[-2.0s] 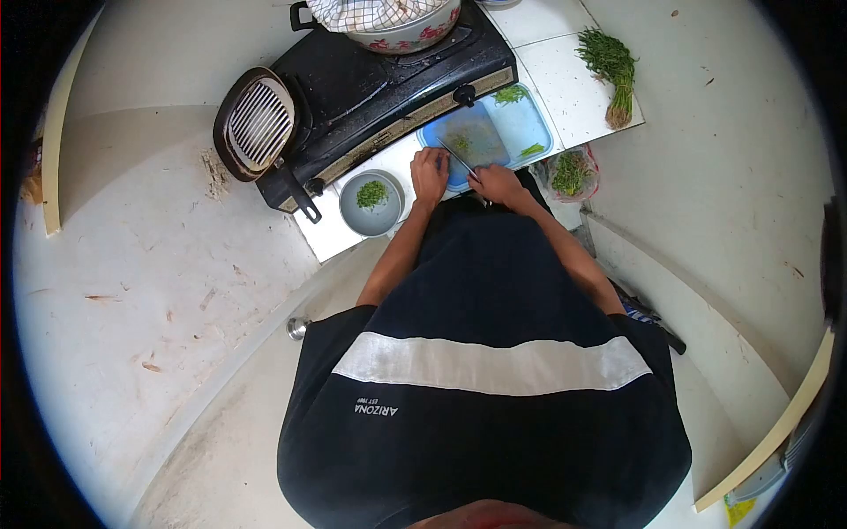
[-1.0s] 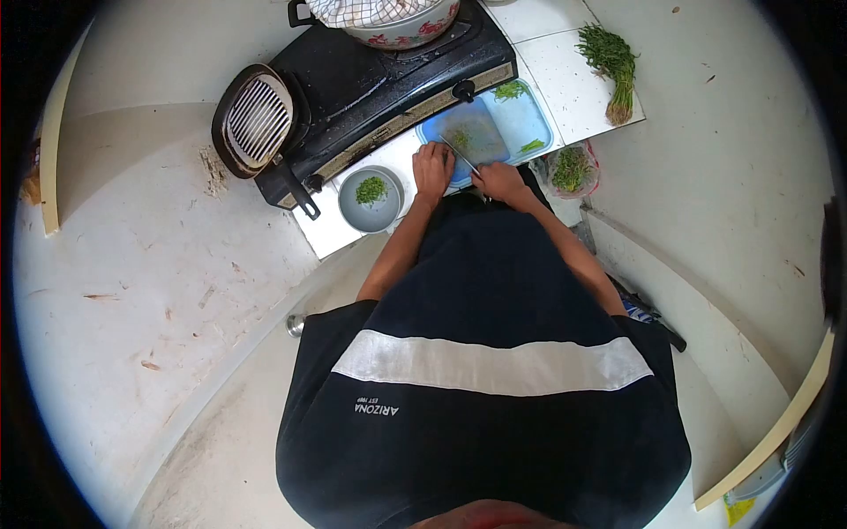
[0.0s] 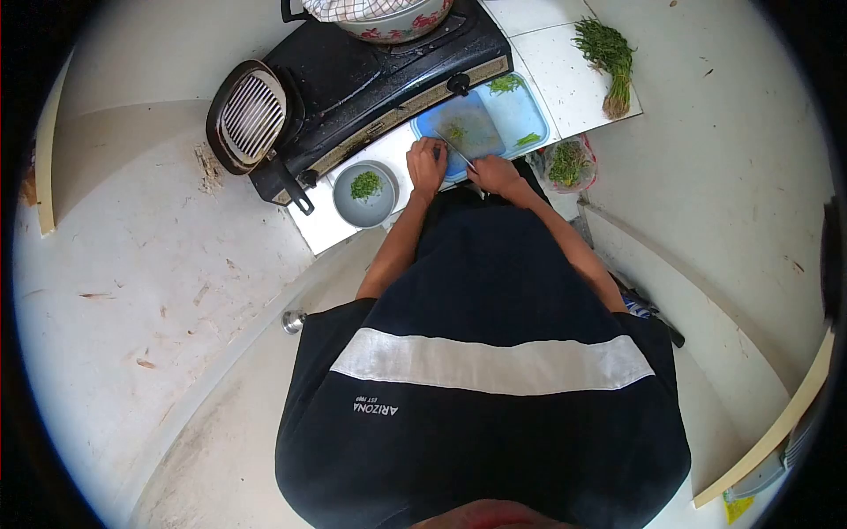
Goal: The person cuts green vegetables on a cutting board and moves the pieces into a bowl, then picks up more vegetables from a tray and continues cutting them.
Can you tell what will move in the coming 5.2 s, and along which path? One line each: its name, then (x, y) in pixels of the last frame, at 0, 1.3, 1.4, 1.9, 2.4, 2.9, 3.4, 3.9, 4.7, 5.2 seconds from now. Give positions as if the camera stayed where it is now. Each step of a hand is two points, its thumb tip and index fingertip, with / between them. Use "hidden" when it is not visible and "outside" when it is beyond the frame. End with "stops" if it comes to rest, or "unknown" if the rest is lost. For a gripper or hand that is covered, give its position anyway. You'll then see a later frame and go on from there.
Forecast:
kitchen knife with red handle: (467, 161) (467, 160) (467, 160) (466, 160) (464, 159) (466, 160) (471, 159) (468, 163) (482, 153) (496, 159)
left hand: (443, 147)/(442, 146) (442, 149)/(443, 146) (442, 149)/(443, 147) (440, 146)/(438, 142) (441, 146)/(433, 143) (440, 147)/(433, 143) (441, 145)/(431, 144) (438, 146)/(430, 143) (457, 162)/(475, 138) (444, 145)/(457, 121)
right hand: (465, 169)/(480, 172) (465, 168)/(478, 168) (464, 169)/(477, 170) (465, 170)/(476, 171) (463, 167)/(475, 168) (465, 169)/(477, 169) (471, 169)/(483, 170) (469, 172)/(480, 170) (485, 166)/(496, 159) (500, 177)/(512, 174)

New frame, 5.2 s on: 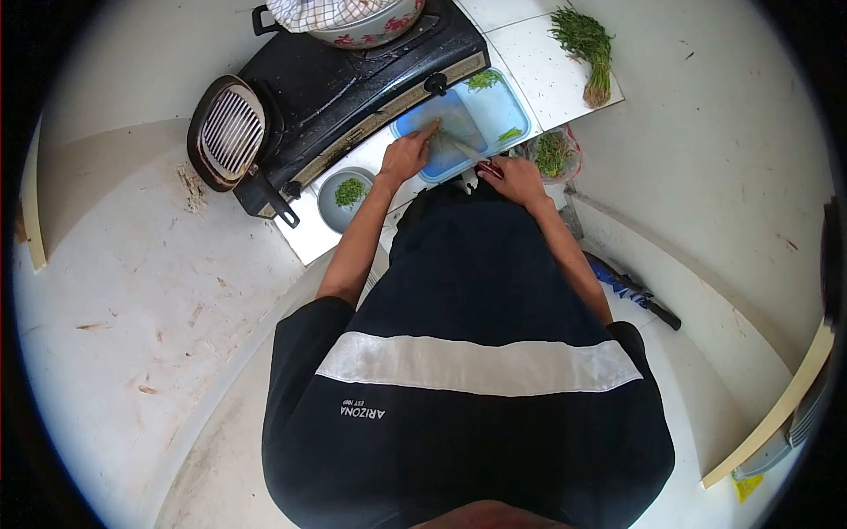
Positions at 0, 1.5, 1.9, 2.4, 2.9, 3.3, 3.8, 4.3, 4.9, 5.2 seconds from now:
kitchen knife with red handle: (478, 157) (531, 171) (520, 160) (466, 172) (470, 159) (465, 152) (471, 146) (473, 152) stops
thin green vegetable sprig: hidden (514, 132) (494, 119) (430, 141) (425, 146) (424, 143) (423, 150) (427, 144) stops
left hand: (425, 147)/(436, 122) (507, 130)/(510, 130) (489, 122)/(490, 119) (427, 154)/(427, 148) (417, 155)/(418, 147) (418, 151)/(416, 143) (396, 149)/(394, 145) (427, 148)/(422, 142) stops
right hand: (483, 175)/(495, 171) (532, 168)/(526, 187) (522, 160)/(519, 180) (471, 178)/(481, 191) (476, 169)/(493, 172) (471, 163)/(487, 162) (478, 156)/(492, 161) (479, 163)/(492, 159) (471, 167)/(482, 162) (474, 165)/(483, 159)

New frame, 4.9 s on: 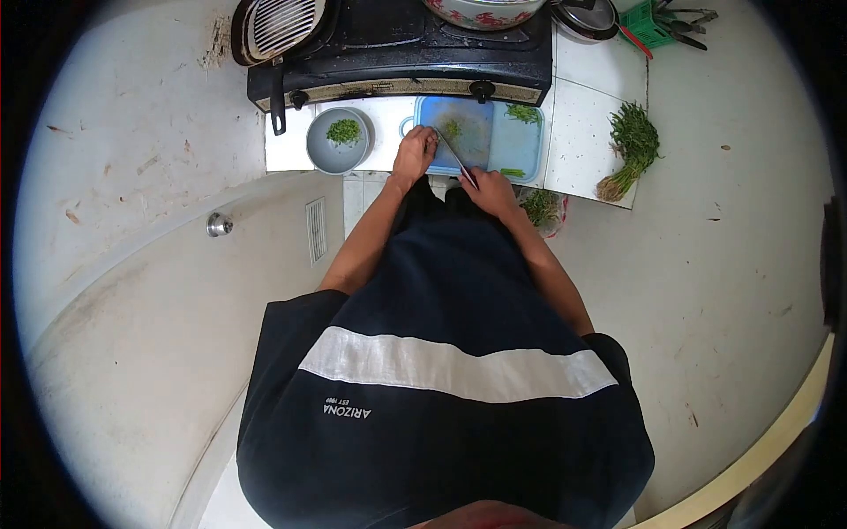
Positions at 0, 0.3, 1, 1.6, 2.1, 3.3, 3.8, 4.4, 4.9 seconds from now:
kitchen knife with red handle: (464, 169) (467, 167) (454, 160) (449, 155) (454, 156) (450, 154) stops
right hand: (462, 178)/(474, 180) (466, 178)/(476, 178) (453, 171)/(467, 174) (449, 166)/(459, 172) (452, 167)/(464, 172) (449, 163)/(462, 168) stops

